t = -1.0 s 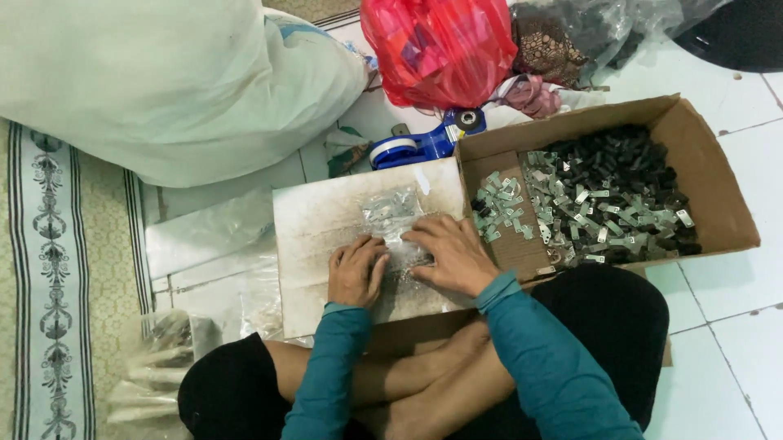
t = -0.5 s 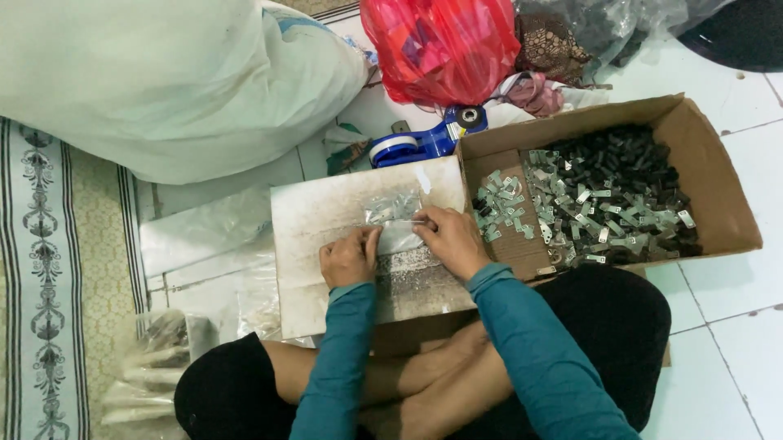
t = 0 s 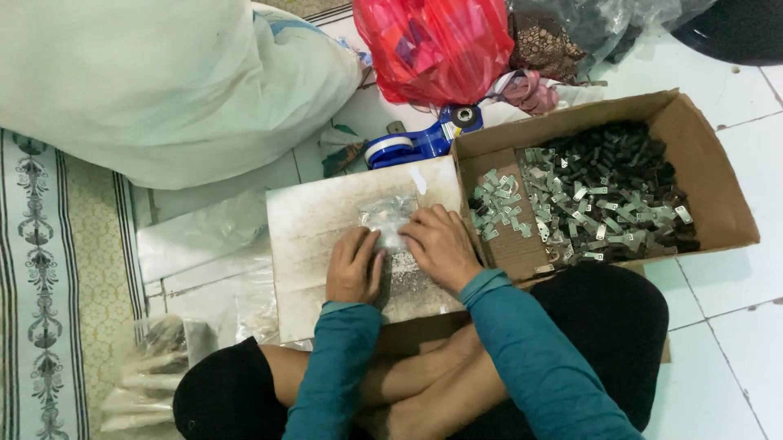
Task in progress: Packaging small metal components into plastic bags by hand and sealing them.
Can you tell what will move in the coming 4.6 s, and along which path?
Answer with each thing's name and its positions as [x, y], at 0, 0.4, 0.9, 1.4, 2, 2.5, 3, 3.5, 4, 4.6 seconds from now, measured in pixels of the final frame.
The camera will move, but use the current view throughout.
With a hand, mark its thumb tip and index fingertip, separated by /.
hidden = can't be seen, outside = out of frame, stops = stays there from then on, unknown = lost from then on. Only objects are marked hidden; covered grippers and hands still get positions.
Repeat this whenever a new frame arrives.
left hand: [382, 251]/[378, 232] [385, 250]/[388, 241] [376, 241]/[381, 236] [372, 245]/[378, 231] [371, 248]/[389, 237] [370, 262]/[387, 239] [371, 258]/[386, 236] [370, 258]/[385, 239] [366, 257]/[386, 238] [377, 245]/[386, 242]
right hand: [406, 240]/[403, 236] [407, 248]/[409, 239] [412, 228]/[410, 226] [410, 228]/[409, 225] [414, 205]/[414, 198] [437, 138]/[435, 129] [436, 137]/[433, 135] [468, 127]/[460, 109] [440, 121]/[440, 81] [405, 222]/[354, 200]

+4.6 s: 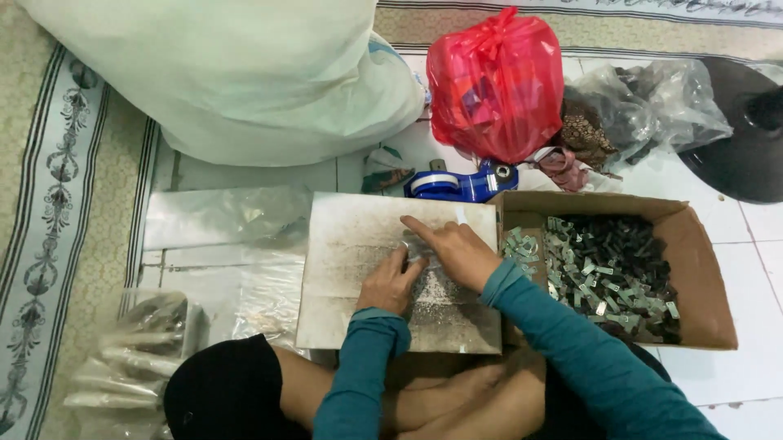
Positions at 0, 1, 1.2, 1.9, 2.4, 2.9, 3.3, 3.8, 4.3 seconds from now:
small clear plastic bag of metal parts: [420, 253] [360, 282] [227, 335] [137, 411] hidden hidden hidden hidden hidden
green and white cloth scrap: [387, 170] [387, 170] [387, 170] [387, 170] [387, 170] [387, 170] [391, 168] [457, 189] [468, 245]
left hand: [410, 265]/[419, 264] [341, 276]/[337, 270] [198, 329]/[201, 319] [135, 390]/[124, 392] [296, 307]/[298, 296] [423, 194]/[409, 194] [415, 172]/[384, 173] [443, 243]/[447, 234] [439, 250]/[431, 231]
right hand: [446, 250]/[406, 217] [376, 286]/[372, 276] [241, 333]/[235, 323] [142, 415]/[137, 415] [333, 319]/[330, 310] [462, 285]/[459, 262] [475, 292]/[458, 263] [530, 224]/[498, 198] [476, 282]/[453, 281]

